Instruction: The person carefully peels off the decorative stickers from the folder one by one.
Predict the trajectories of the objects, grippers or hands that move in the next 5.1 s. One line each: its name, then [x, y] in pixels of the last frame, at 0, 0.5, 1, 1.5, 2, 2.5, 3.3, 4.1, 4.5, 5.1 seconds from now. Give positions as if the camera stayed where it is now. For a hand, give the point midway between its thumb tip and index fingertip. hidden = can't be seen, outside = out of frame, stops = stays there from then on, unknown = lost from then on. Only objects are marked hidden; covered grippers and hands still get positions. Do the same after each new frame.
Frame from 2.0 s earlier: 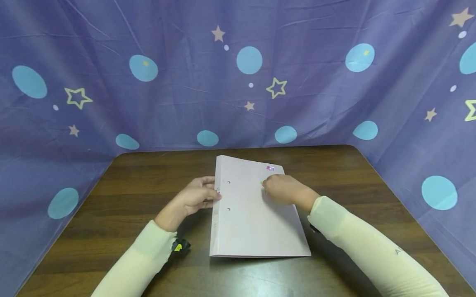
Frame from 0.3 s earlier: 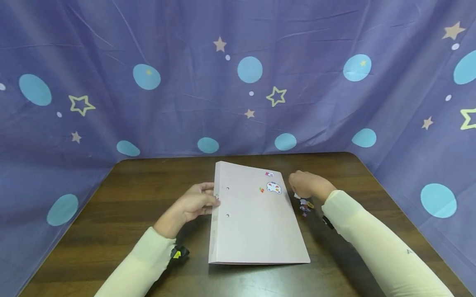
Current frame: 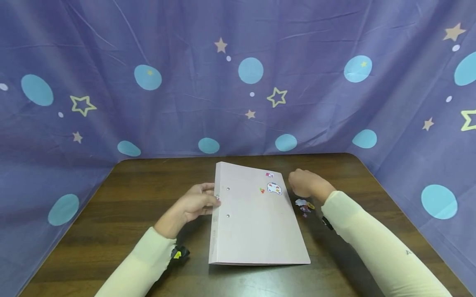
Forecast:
tiny orange sticker: [263, 191] [263, 191] [260, 191] hidden hidden hidden hidden hidden [301, 174] [301, 174]
right hand: [290, 189] [261, 193] [259, 193] [258, 193] [257, 193] [258, 189] [291, 186] [279, 188] [265, 192] [263, 193]

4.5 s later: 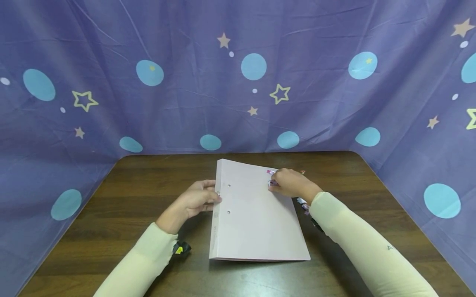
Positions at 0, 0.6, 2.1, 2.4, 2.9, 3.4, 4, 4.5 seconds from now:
large white and blue cartoon sticker: [271, 184] hidden [276, 184] [277, 182] [287, 179] [302, 174] [295, 182] [298, 184]
right hand: [267, 189] [265, 190] [276, 181] [277, 181] [285, 176] [303, 176] [297, 184] [279, 175]

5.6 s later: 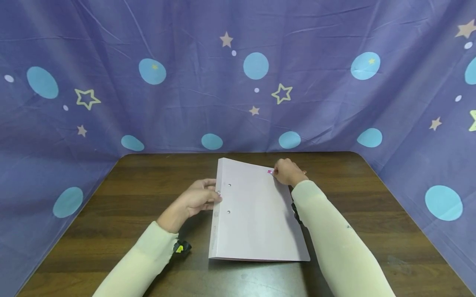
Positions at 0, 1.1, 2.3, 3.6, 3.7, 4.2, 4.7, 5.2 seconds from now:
pale pink folder: [256, 213] [255, 213] [255, 213] [254, 209] [254, 208] [254, 206] stops
small pink and purple sticker: [271, 172] [271, 171] [293, 177] [294, 174] hidden hidden hidden hidden
left hand: [214, 190] [214, 190] [214, 189] [217, 190] [217, 189] [219, 186] [220, 181] [221, 177]
right hand: [270, 174] [271, 171] [292, 176] [291, 175] [287, 174] [262, 170] [233, 170] [220, 174]

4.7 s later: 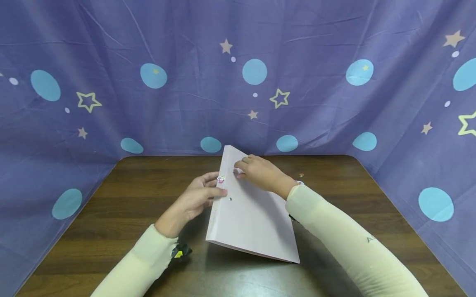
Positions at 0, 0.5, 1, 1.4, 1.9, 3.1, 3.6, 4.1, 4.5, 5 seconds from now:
small white and pink sticker: [221, 180] [221, 180] [220, 177] [220, 176] [220, 176] [248, 166] [286, 170] [287, 182] [288, 191] [288, 191]
right hand: [231, 172] [219, 176] [222, 178] [219, 176] [219, 174] [246, 162] [285, 168] [292, 180] [294, 183] [272, 178]

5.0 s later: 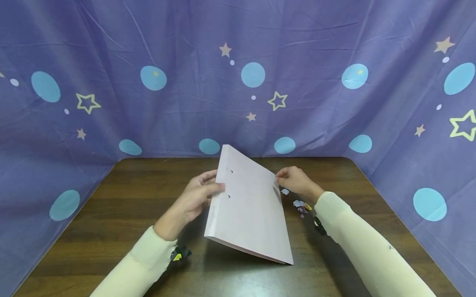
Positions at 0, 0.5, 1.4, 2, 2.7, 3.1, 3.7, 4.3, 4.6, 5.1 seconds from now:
pale pink folder: [248, 206] [251, 205] [262, 200] [267, 197] [261, 182] [250, 185] [247, 191] [244, 190] [241, 196] [238, 198]
left hand: [217, 179] [215, 172] [236, 163] [245, 162] [256, 154] [253, 171] [216, 173] [208, 183] stops
right hand: [270, 179] [250, 174] [244, 161] [245, 162] [256, 143] [265, 153] [269, 169] [271, 175] [268, 185] [270, 191]

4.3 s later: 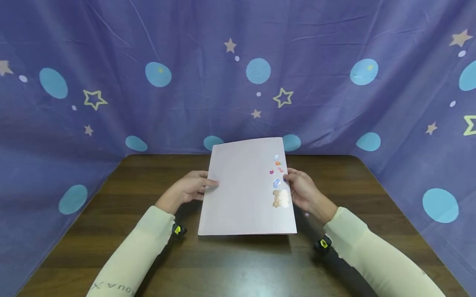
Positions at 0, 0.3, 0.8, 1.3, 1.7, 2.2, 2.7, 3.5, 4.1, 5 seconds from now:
pale pink folder: [248, 187] [245, 194] [242, 195] stops
right hand: [275, 173] [272, 182] [274, 188] [269, 192] [269, 196] [265, 206] stops

